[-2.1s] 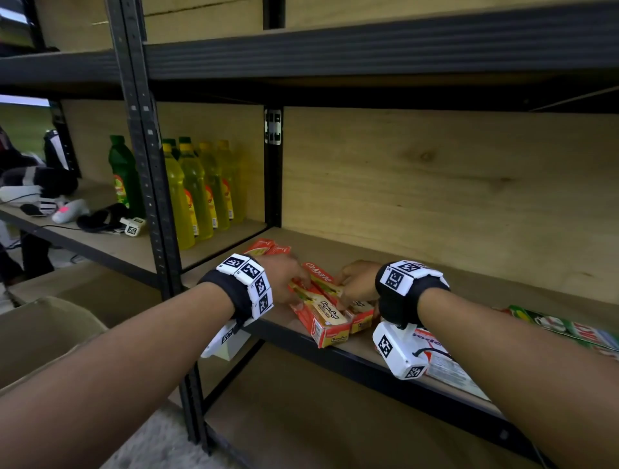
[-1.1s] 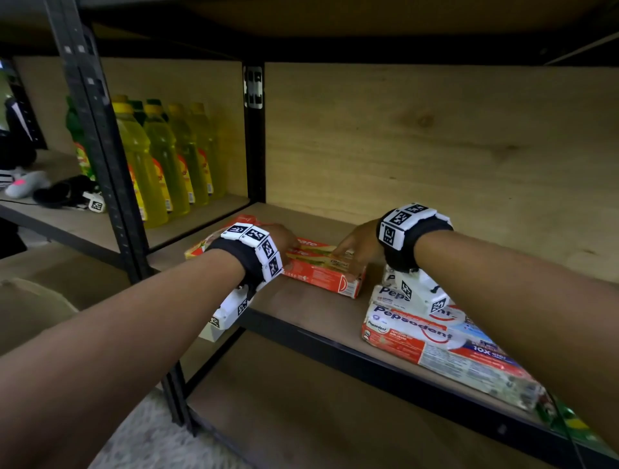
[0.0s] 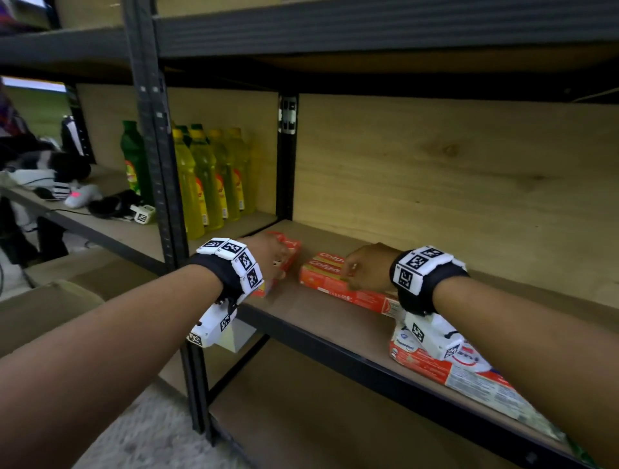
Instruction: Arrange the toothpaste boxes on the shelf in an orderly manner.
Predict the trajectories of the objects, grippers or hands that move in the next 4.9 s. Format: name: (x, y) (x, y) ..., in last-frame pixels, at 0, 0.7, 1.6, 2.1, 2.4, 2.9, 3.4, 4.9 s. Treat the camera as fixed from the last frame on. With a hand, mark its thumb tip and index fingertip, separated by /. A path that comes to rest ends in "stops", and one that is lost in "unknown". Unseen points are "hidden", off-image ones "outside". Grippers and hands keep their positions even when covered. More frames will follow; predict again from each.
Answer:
pair of red Colgate toothpaste boxes: (342, 282) (356, 286) stops
red and yellow Colgate toothpaste box: (288, 253) (266, 267) (306, 249) (307, 248) (321, 250) (340, 256) (347, 281) (330, 295)
red and yellow Colgate toothpaste box: (273, 248) (236, 255) (251, 255) (253, 255) (254, 255) (258, 254) (277, 245) (343, 242)
left hand: (281, 272)/(287, 259) (235, 284)/(243, 259) (241, 273)/(239, 256) (241, 272)/(235, 255) (241, 272)/(237, 258) (248, 270)/(244, 261) (246, 232)/(250, 233) (320, 246)/(315, 258)
right hand: (347, 283)/(342, 280) (251, 313)/(242, 270) (316, 238)/(327, 214) (309, 236)/(318, 198) (320, 223)/(313, 194) (357, 252)/(370, 221) (364, 276)/(394, 271) (391, 227)/(403, 196)

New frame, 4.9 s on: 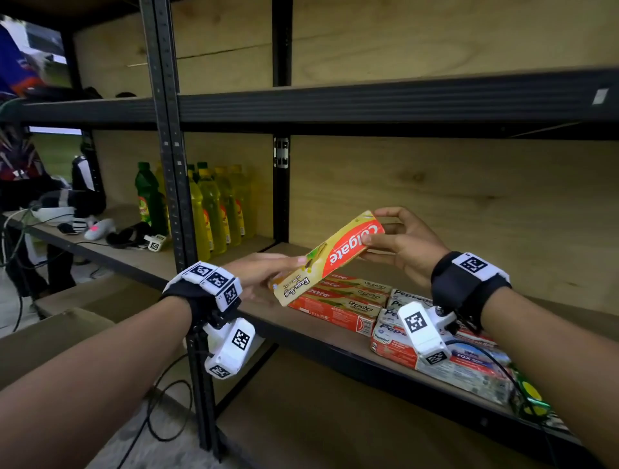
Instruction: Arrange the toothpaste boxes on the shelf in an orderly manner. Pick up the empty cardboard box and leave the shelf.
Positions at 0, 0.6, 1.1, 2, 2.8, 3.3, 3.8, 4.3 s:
pair of red Colgate toothpaste boxes: (350, 287) hidden hidden (337, 285) (333, 285) (341, 285) stops
red and yellow Colgate toothpaste box: (329, 257) (323, 262) (308, 284) (323, 320) (323, 320) (313, 315) stops
left hand: (308, 259)/(306, 270) (321, 256)/(311, 248) (285, 292)/(276, 260) (284, 320)/(290, 276) (292, 313)/(300, 290) (427, 412)/(418, 423) outside outside
right hand: (362, 242)/(371, 219) (330, 296)/(345, 257) (337, 317)/(334, 285) (343, 285)/(341, 272) (355, 290)/(332, 289) (509, 413)/(485, 430) outside outside

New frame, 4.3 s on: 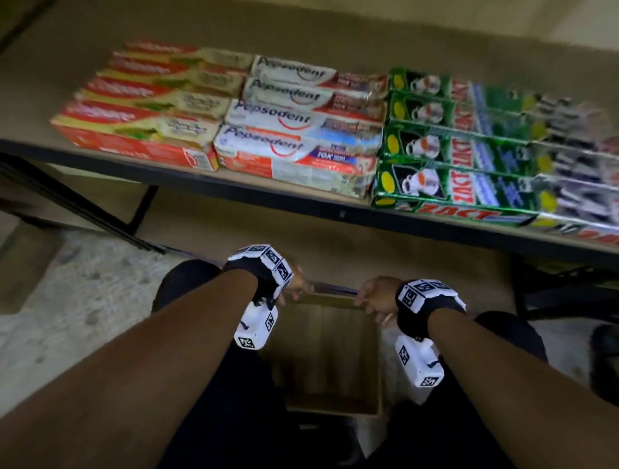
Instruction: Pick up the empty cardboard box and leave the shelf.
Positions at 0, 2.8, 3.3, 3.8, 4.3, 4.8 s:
empty cardboard box: (324, 353) (299, 357) (312, 380) (153, 371) outside outside
right hand: (366, 302)/(357, 310) (426, 373)/(426, 366) (568, 457)/(529, 436) (392, 341)/(386, 337) outside outside/(37, 256)

